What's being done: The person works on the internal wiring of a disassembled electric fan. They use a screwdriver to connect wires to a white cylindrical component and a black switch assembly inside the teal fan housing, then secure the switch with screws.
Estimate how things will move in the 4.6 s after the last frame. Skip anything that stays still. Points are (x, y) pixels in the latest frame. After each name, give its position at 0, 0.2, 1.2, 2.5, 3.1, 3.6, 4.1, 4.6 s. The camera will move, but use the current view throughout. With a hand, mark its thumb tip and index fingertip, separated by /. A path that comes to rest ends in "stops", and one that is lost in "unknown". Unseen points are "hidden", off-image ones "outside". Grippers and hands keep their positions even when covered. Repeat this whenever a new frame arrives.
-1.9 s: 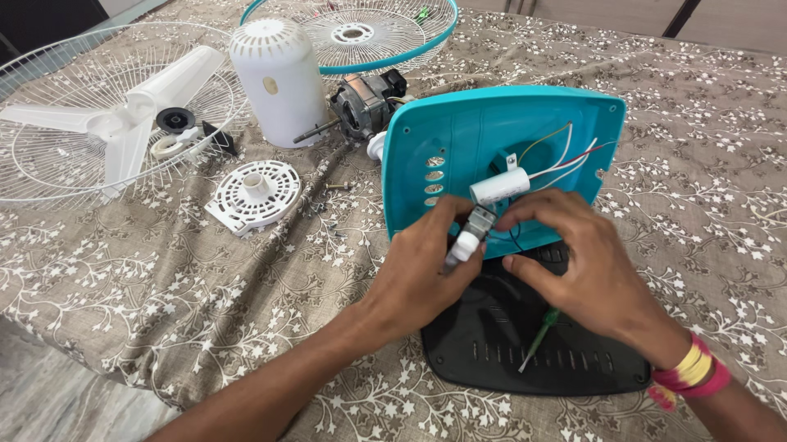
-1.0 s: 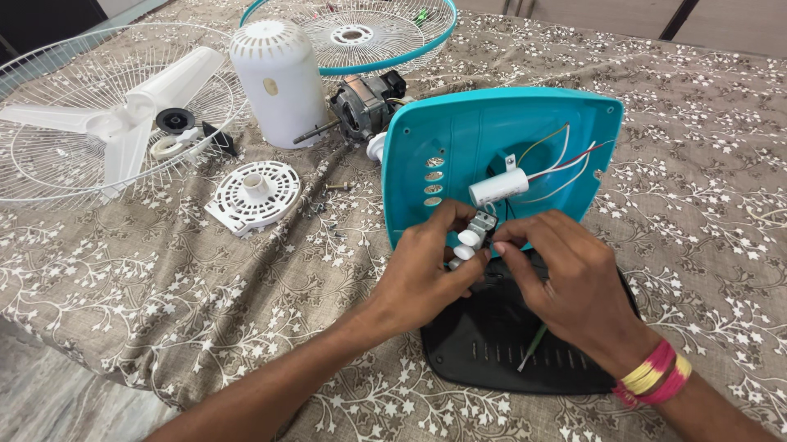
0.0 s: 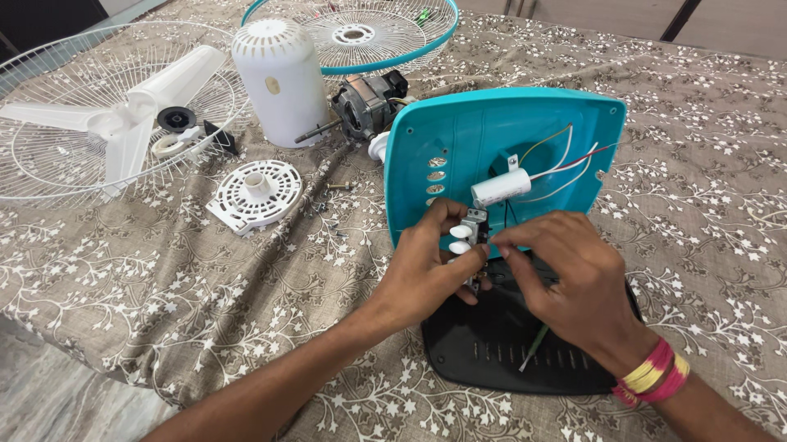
push-button switch assembly: (471, 242) (473, 244) (454, 239) (464, 235) (456, 234) (459, 237) (460, 243) (464, 248)
left hand: (485, 250)/(472, 221) (485, 252)/(474, 223) (484, 253)/(471, 228) (466, 249)/(468, 198) (469, 236)/(465, 207) (462, 239)/(466, 203) (465, 233)/(480, 209) (468, 233)/(472, 204)
right hand: (508, 249)/(506, 238) (505, 249)/(506, 238) (544, 222)/(551, 213) (552, 272)/(524, 257) (529, 248)/(528, 239) (526, 249)/(515, 231) (507, 251)/(502, 238) (509, 247)/(502, 236)

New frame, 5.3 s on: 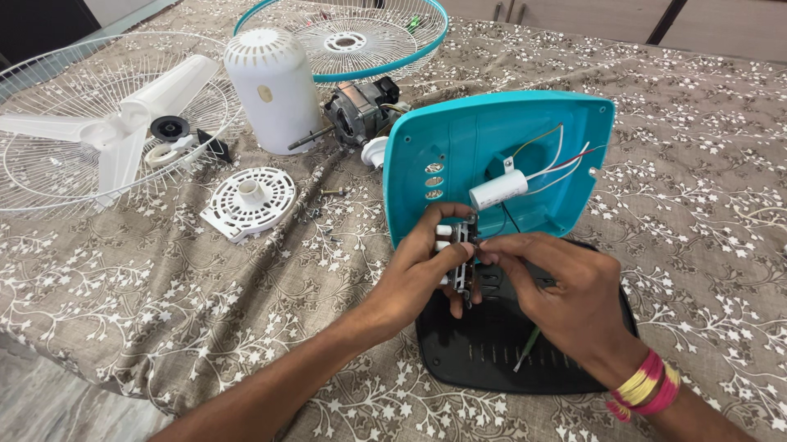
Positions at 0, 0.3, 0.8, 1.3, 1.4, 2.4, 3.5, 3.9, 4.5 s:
push-button switch assembly: (461, 258) (462, 258) (459, 259) (464, 262) (465, 262) (467, 243) (466, 251) (466, 243) (467, 242)
left hand: (467, 243)/(470, 216) (469, 242)/(472, 219) (472, 248)/(470, 219) (471, 246)/(483, 227) (472, 245)/(484, 226) (482, 249)/(476, 213) (478, 242)/(472, 211) (484, 256)/(470, 206) (477, 261)/(469, 214)
right hand: (499, 255)/(488, 240) (500, 256)/(488, 241) (499, 259)/(496, 244) (499, 257)/(497, 248) (500, 255)/(498, 246) (498, 249)/(499, 252) (496, 261)/(497, 246) (501, 259)/(502, 257) (507, 282)/(491, 269)

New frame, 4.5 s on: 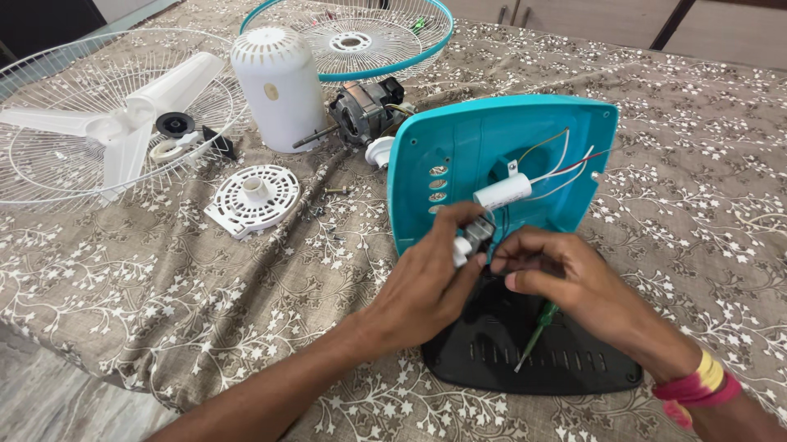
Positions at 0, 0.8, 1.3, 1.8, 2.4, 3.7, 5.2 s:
black wire: (505, 222) (514, 225) (511, 218) (501, 246) (503, 224) (510, 214) (510, 214)
left hand: (481, 260)/(473, 213) (482, 255)/(475, 212) (490, 260)/(469, 208) (465, 230)/(466, 202) (473, 242)/(464, 212) (473, 234)/(465, 202) (492, 261)/(487, 231)
right hand: (510, 281)/(495, 269) (496, 262)/(506, 254) (506, 251)/(509, 247) (505, 263)/(509, 236) (492, 255)/(505, 253) (527, 221)/(533, 219) (563, 186)/(554, 185)

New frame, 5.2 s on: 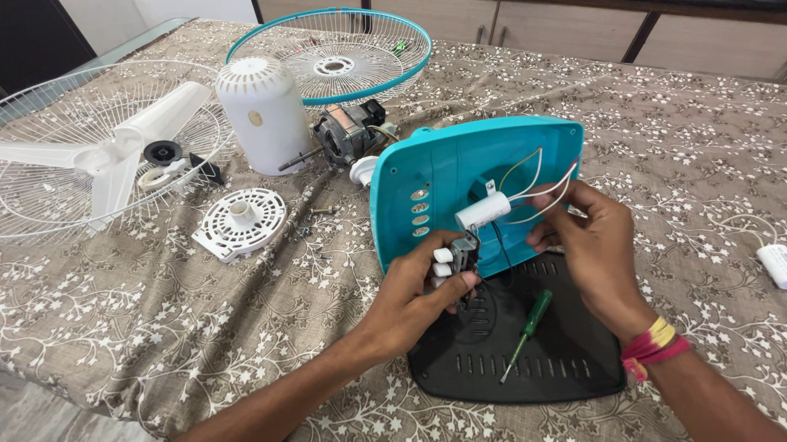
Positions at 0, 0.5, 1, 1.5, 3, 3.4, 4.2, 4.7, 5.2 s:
push-button switch assembly: (455, 259) (447, 255) (431, 252) (444, 257) stops
red wire: (559, 183) (537, 210) (459, 296) (469, 252) (467, 255) (467, 256) (474, 264) stops
left hand: (474, 277)/(469, 247) (466, 271)/(457, 240) (446, 255)/(437, 243) (447, 260)/(451, 256) (452, 260)/(457, 259) (455, 255)/(460, 259) (471, 274)/(457, 247) (470, 277)/(453, 244) (470, 269)/(456, 239)
right hand: (539, 201)/(532, 200) (560, 222)/(554, 204) (471, 304)/(458, 295) (492, 263)/(481, 253) (482, 269)/(475, 258) (482, 269)/(476, 259) (485, 271)/(482, 283) (483, 264)/(486, 266) (485, 273)/(482, 265)

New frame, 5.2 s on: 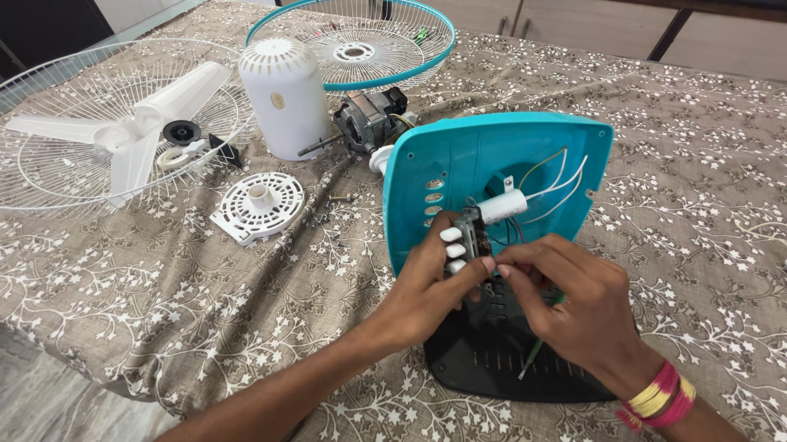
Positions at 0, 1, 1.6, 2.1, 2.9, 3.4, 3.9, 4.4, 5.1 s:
push-button switch assembly: (467, 247) (475, 253) (477, 255) (479, 252) (476, 246) (474, 238) (439, 227) (448, 210) (447, 212)
left hand: (492, 263)/(478, 232) (493, 270)/(480, 240) (484, 268)/(478, 236) (492, 276)/(479, 234) (509, 281)/(466, 214) (427, 217)/(401, 198) (431, 197)/(413, 156) (453, 219)/(429, 171) (463, 227)/(427, 172)
right hand: (508, 268)/(506, 259) (512, 279)/(514, 260) (509, 278)/(515, 272) (501, 281)/(517, 279) (499, 272)/(505, 242) (485, 248)/(479, 235) (460, 236)/(462, 228) (455, 222)/(462, 226) (493, 227)/(492, 203)

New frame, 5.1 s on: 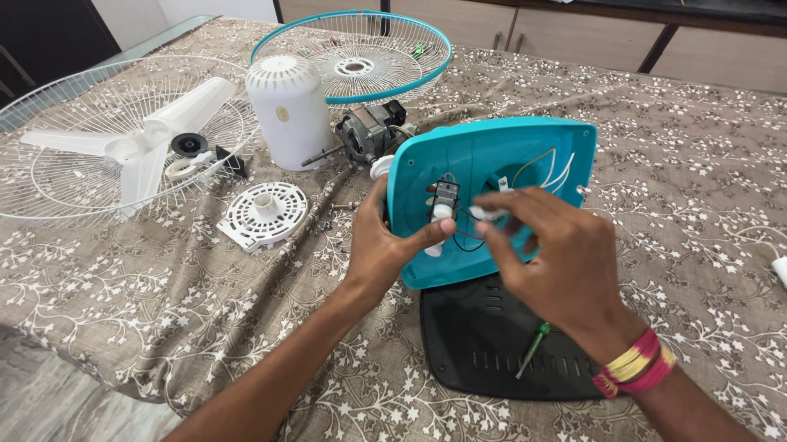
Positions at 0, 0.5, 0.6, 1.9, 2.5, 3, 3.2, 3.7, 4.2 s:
left hand: (456, 229)/(422, 179) (458, 235)/(423, 178) (459, 237)/(424, 178) (456, 241)/(436, 192) (464, 245)/(432, 190) (463, 242)/(432, 188) (462, 242)/(434, 187) (462, 243)/(433, 189) (455, 238)/(425, 189)
right hand: (484, 229)/(482, 207) (429, 269)/(445, 177) (435, 262)/(456, 180) (449, 262)/(470, 186) (448, 273)/(466, 184) (442, 267)/(460, 185) (446, 269)/(463, 185) (445, 273)/(462, 181) (427, 253)/(441, 191)

